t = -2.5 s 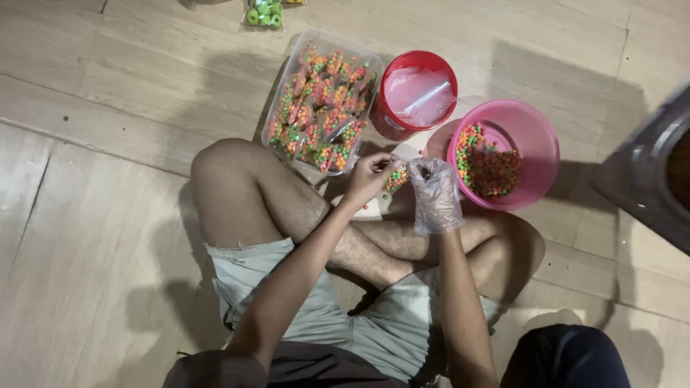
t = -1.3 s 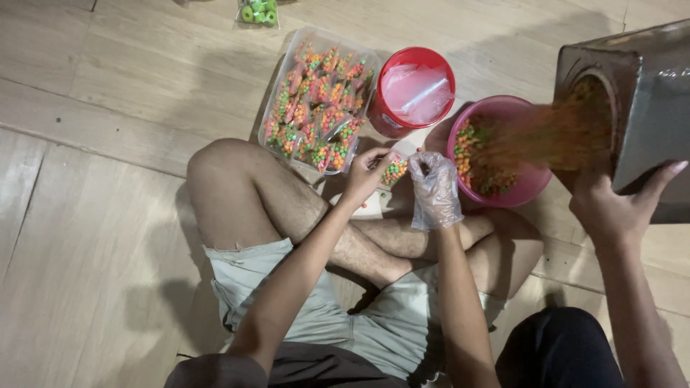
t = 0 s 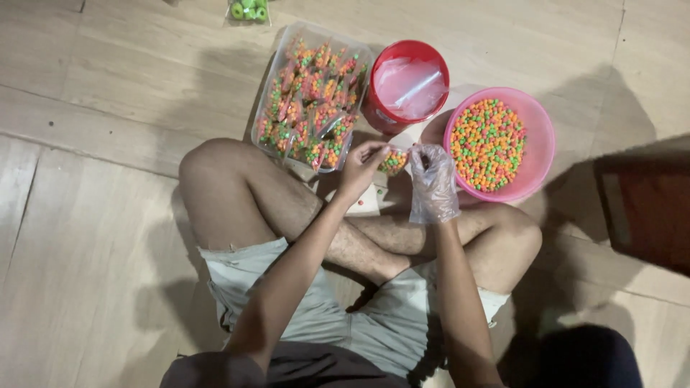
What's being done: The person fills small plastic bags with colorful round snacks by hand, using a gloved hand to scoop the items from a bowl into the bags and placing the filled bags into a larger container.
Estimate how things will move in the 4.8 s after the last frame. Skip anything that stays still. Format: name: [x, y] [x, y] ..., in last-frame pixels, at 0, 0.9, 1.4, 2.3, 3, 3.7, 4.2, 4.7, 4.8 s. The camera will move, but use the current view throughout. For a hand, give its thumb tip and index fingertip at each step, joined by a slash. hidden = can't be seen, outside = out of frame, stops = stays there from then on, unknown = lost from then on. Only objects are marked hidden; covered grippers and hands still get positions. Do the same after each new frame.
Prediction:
small filled snack bag: [395, 161] [383, 159] [308, 108] [309, 107] [309, 107] [304, 100] stops
left hand: [389, 149]/[390, 146] [379, 149]/[380, 144] [318, 106]/[311, 103] [327, 106]/[320, 97] [326, 100]/[321, 95] [443, 146]/[441, 134] [431, 109]/[416, 82] [426, 108]/[416, 85] [426, 108]/[415, 86]
right hand: [415, 150]/[413, 152] [477, 142]/[473, 151] [484, 159]/[491, 166] [481, 156]/[488, 154] [486, 148]/[494, 146] [483, 163]/[483, 168] [489, 203]/[472, 166] [468, 171]/[471, 163] [474, 161]/[477, 163]

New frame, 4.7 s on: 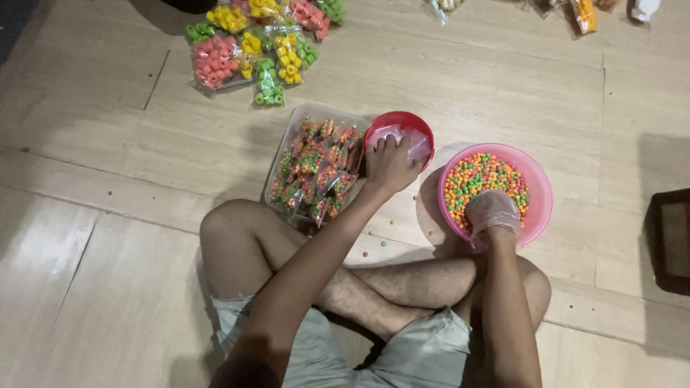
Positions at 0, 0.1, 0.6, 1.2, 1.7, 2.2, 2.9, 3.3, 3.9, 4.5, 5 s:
left hand: [417, 163]/[407, 144] [417, 163]/[407, 145] [420, 162]/[403, 134] [421, 160]/[404, 141] [428, 153]/[408, 135] [414, 148]/[404, 142] [392, 136]/[401, 130] [382, 169]/[392, 147] [391, 161]/[397, 136] [400, 164]/[397, 154] [391, 156]/[396, 149]
right hand: [466, 218]/[469, 211] [471, 209]/[475, 210] [482, 200]/[497, 191] [472, 200]/[491, 204] [469, 198]/[489, 192] [492, 185]/[490, 177] [483, 184]/[482, 192] [483, 187]/[486, 189] [480, 187]/[482, 188] stops

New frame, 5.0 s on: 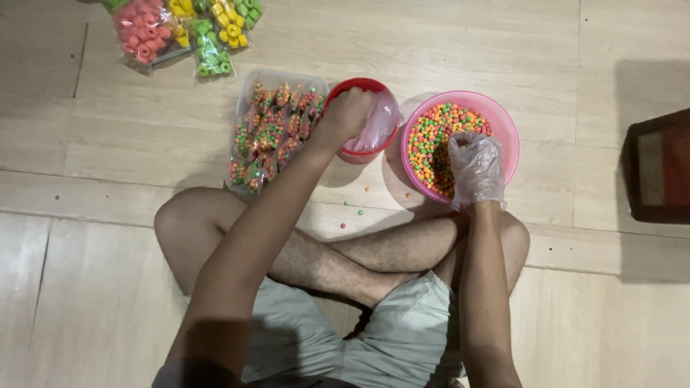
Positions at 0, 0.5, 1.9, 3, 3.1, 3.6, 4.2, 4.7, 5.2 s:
left hand: [358, 117]/[363, 108] [371, 90]/[360, 97] [365, 100]/[374, 87] [350, 100]/[368, 82] [352, 105]/[374, 86] [382, 126]/[368, 125] [385, 111]/[370, 97] [391, 119]/[389, 93] [382, 128]/[384, 125]
right hand: [452, 137]/[453, 141] [454, 138]/[448, 146] [429, 162]/[444, 161] [448, 205]/[435, 164] [426, 160]/[439, 170] [421, 166]/[447, 163] [441, 162]/[439, 161] [444, 145]/[449, 140] [444, 148]/[446, 144]

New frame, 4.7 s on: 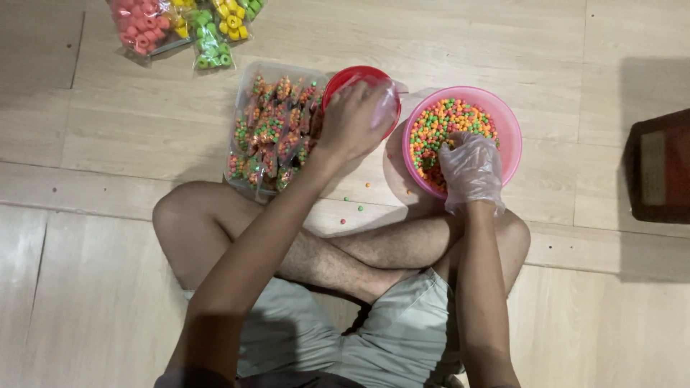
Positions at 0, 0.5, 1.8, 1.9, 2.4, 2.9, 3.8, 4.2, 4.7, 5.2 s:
small clear zip bag: hidden hidden hidden hidden hidden hidden [375, 84] [377, 89] [382, 93] [398, 107]
left hand: [393, 115]/[391, 88] [384, 124]/[385, 121] [363, 120]/[379, 100] [361, 117]/[380, 93] [398, 112]/[381, 72] [370, 134]/[365, 101] [368, 100]/[363, 97] [370, 90]/[365, 95] [377, 97]/[379, 88] [390, 109]/[393, 106]
right hand: [446, 142]/[451, 136] [446, 145]/[448, 141] [449, 141]/[447, 139] [445, 143]/[446, 140] [447, 141]/[443, 142] [448, 141]/[450, 138] [451, 140]/[448, 140] [453, 139]/[444, 149] [449, 138]/[445, 141] [415, 110]/[417, 99]

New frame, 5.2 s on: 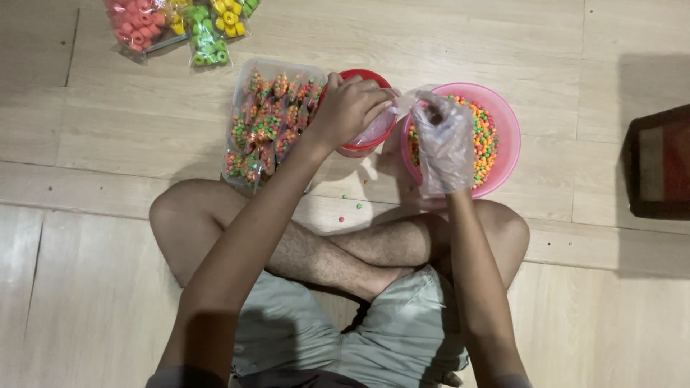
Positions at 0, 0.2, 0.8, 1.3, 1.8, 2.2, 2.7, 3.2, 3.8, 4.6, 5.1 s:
small clear zip bag: [397, 102] [384, 94] [373, 75] [366, 51] [376, 50] [350, 46] [344, 103] [368, 186] [379, 198] [377, 193] [412, 168]
clear plastic spoon: hidden [418, 96] [437, 120] [449, 135] [459, 123] [459, 120] [467, 120] [479, 118] [467, 135] [456, 141] [448, 146]
left hand: [389, 104]/[392, 102] [387, 102]/[391, 91] [364, 103]/[380, 55] [366, 51]/[358, 3] [379, 46]/[395, 36] [343, 38]/[355, 40] [348, 95]/[352, 103] [371, 174]/[370, 169] [384, 181]/[380, 175] [391, 178]/[376, 171] [425, 173]/[417, 135]
right hand: [414, 105]/[416, 94] [435, 90]/[435, 89] [477, 122]/[469, 123] [450, 139]/[456, 148] [465, 127]/[466, 145] [470, 123]/[471, 138] [478, 127]/[472, 129] [491, 133]/[486, 131] [470, 136]/[468, 137] [453, 140]/[451, 148] [468, 138]/[465, 141]

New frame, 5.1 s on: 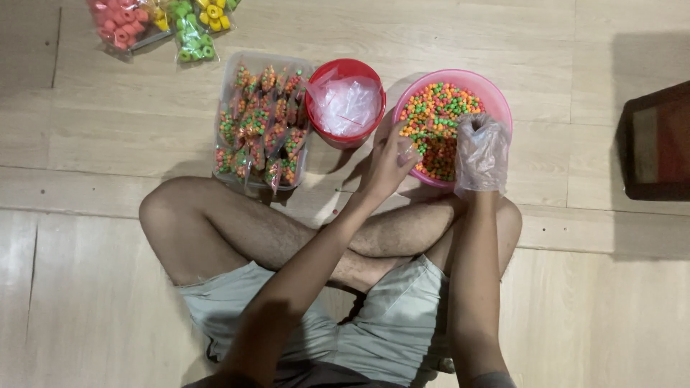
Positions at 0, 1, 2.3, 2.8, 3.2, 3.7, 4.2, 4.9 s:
small clear zip bag: [404, 157] [397, 165] [409, 147] [403, 140] [402, 153] [404, 153] [402, 154] [398, 147]
clear plastic spoon: [440, 134] [468, 118] [442, 124] [453, 110] [460, 125] hidden hidden hidden
pink plastic bowl: [453, 127] [453, 127] [453, 127] [453, 127] [453, 127] [467, 125] stops
small red bucket: [345, 101] [345, 101] [345, 101] [345, 101] [345, 101] [345, 101] [345, 101] [359, 93]
left hand: [418, 162]/[408, 124] [409, 153]/[401, 135] [417, 151]/[409, 133] [420, 147]/[405, 127] [417, 151]/[400, 138] [421, 153]/[406, 136] [416, 157]/[405, 136] [401, 147]/[394, 129]
right hand: [459, 125]/[457, 128] [478, 128]/[475, 129] [457, 134]/[449, 129] [481, 115]/[472, 106] [478, 126]/[476, 125] [469, 134]/[463, 135] [460, 142]/[452, 139] [456, 143]/[453, 141]

